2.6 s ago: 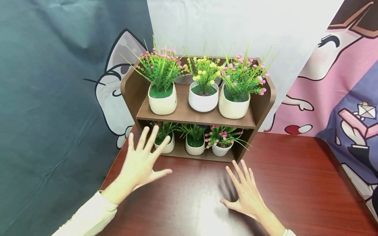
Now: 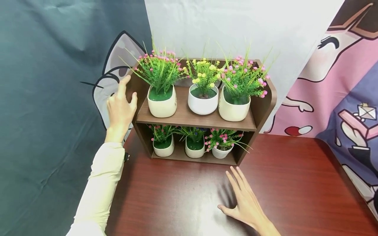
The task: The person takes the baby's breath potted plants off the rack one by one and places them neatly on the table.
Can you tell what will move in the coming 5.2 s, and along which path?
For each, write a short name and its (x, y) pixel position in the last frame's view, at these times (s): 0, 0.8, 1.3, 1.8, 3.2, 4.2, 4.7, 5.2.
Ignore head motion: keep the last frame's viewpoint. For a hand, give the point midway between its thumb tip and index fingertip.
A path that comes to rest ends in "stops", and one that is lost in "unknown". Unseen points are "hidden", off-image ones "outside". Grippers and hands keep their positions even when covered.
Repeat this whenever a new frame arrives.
pink baby's breath plant in cream pot: (161, 90) (161, 90) (161, 90) (161, 90) (163, 102) (200, 171) (252, 193) (271, 170)
right hand: (223, 190) (192, 162) (163, 124) (162, 103) (164, 111) (201, 181) (252, 204) (271, 181)

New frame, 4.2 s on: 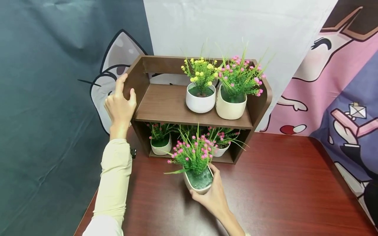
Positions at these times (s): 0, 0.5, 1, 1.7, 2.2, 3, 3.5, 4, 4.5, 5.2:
pink baby's breath plant in cream pot: (198, 168) (248, 189) (266, 167) (255, 148) (252, 146) stops
right hand: (199, 178) (248, 201) (266, 178) (253, 155) (250, 152) (261, 164) (241, 158) (205, 120) (199, 105) (201, 96)

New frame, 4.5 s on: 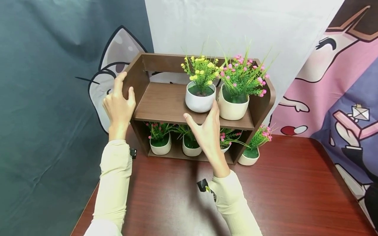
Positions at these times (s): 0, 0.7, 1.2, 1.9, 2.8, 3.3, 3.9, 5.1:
yellow baby's breath plant in round white pot: (201, 87) (199, 87) (194, 91) (193, 128) (257, 159) (286, 173) (274, 152) (272, 148)
right hand: (200, 105) (202, 96) (197, 101) (199, 140) unknown

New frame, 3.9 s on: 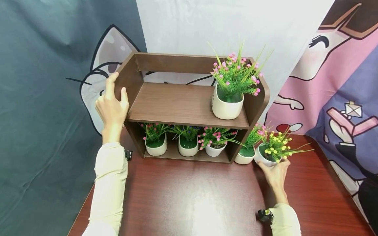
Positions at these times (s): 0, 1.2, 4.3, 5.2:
light pink baby's breath plant in cream pot: (230, 90) (230, 90) (303, 179) (296, 155)
right hand: (272, 161) (273, 160) (299, 186) (296, 163)

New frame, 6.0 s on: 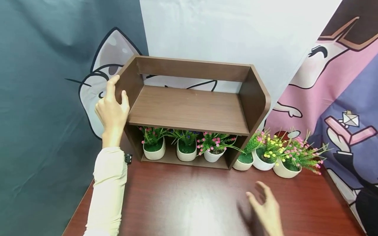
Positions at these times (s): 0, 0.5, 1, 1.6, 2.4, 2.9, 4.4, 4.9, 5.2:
pink baby's breath plant in round white pot: (214, 147) (214, 147) (215, 146) (220, 172) (254, 175) stops
right hand: (253, 188) (219, 166) (214, 150) (221, 180) (251, 182) (252, 185) (187, 147) stops

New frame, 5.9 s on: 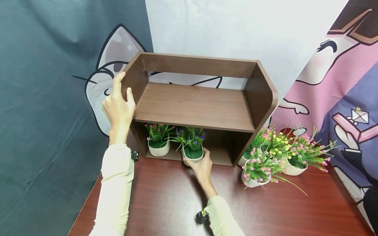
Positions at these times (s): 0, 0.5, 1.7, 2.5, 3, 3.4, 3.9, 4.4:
purple baby's breath plant in cream pot: (193, 146) (196, 152) (204, 168) (213, 179) (222, 185) (232, 192) (240, 200) (246, 205)
right hand: (193, 154) (197, 160) (205, 177) (213, 189) (223, 196) (232, 204) (240, 214) (247, 217)

